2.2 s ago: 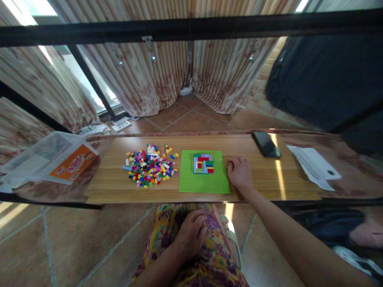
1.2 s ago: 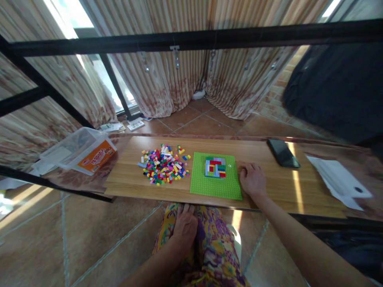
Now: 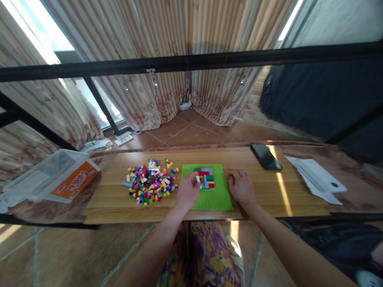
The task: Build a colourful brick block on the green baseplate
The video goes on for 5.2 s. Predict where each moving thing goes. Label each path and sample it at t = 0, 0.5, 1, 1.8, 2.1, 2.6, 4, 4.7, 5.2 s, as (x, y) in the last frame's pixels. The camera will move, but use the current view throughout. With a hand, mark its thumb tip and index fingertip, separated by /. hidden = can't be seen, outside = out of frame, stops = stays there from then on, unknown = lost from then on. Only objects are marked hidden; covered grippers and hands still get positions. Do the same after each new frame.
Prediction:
small light pink brick: hidden hidden hidden hidden hidden hidden (174, 183) (195, 175) hidden
left hand: (198, 183)/(200, 174) (201, 181)/(204, 179) (202, 179)/(203, 177) (204, 183)/(207, 182) (195, 198)/(199, 193) (171, 212)/(175, 208) (174, 186)/(174, 181) (195, 178)/(200, 175) (198, 176)/(201, 178)

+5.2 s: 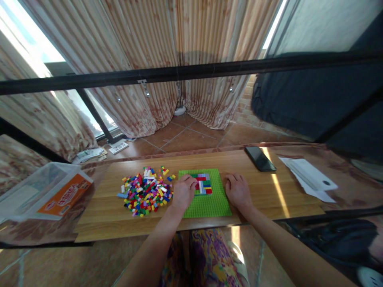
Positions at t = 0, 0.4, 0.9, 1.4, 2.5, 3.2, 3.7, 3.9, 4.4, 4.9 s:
left hand: (195, 182)/(198, 184) (196, 182)/(199, 185) (195, 186)/(198, 184) (174, 214)/(178, 205) (145, 211)/(146, 203) (132, 199)/(133, 196) (132, 199)/(135, 197) (133, 198)/(135, 196) (134, 193)/(132, 194) (148, 197)/(145, 197)

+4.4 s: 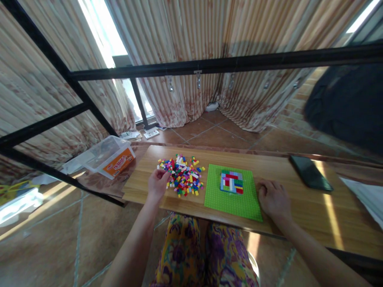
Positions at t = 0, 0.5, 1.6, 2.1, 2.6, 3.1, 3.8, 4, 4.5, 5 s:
small magenta brick: hidden (181, 181) (186, 178) (200, 180) (225, 178) stops
left hand: (170, 172)/(167, 173) (184, 178)/(179, 178) (187, 177)/(187, 175) (204, 178)/(207, 176) (225, 179)/(228, 178) (225, 179)/(228, 178) (226, 179)/(229, 177) (223, 181)/(226, 175) (221, 191)/(227, 178) (223, 192)/(228, 179)

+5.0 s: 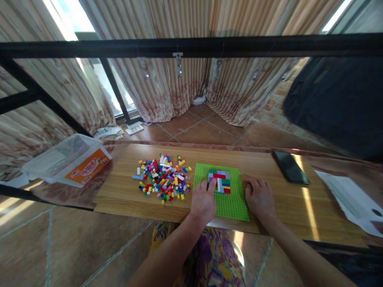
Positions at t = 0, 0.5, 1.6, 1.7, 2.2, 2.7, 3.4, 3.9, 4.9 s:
small pale yellow brick: hidden hidden hidden hidden hidden hidden (190, 195) (209, 187) hidden
left hand: (210, 194)/(215, 180) (209, 203)/(213, 187) (162, 198)/(165, 197) (153, 198)/(155, 194) (146, 191)/(147, 189) (142, 186)/(144, 183) (192, 197)/(193, 192) (205, 187)/(212, 183) (213, 184)/(217, 183)

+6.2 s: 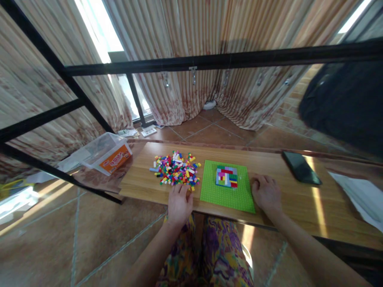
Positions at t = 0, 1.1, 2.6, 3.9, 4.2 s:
left hand: (190, 195)/(191, 189) (191, 187)/(191, 187) (217, 181)/(222, 177) (221, 179)/(220, 178) (220, 179)/(220, 176)

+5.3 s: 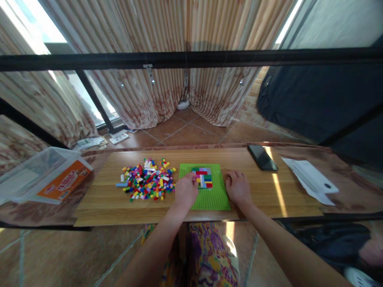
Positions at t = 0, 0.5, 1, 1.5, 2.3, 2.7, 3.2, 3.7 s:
long white brick: hidden hidden hidden hidden (162, 182) (162, 182) (162, 181) (178, 191)
left hand: (195, 183)/(197, 180) (196, 177)/(194, 176) (197, 179)/(195, 180) (185, 184)/(187, 188) (127, 190)/(117, 183) (129, 188)/(122, 183) stops
right hand: (229, 179)/(226, 178) (229, 179)/(226, 177) (229, 179)/(226, 177) (229, 179)/(226, 177) (226, 179)/(224, 178) (171, 187)/(170, 184) (166, 180)/(165, 180) (184, 189)/(184, 186)

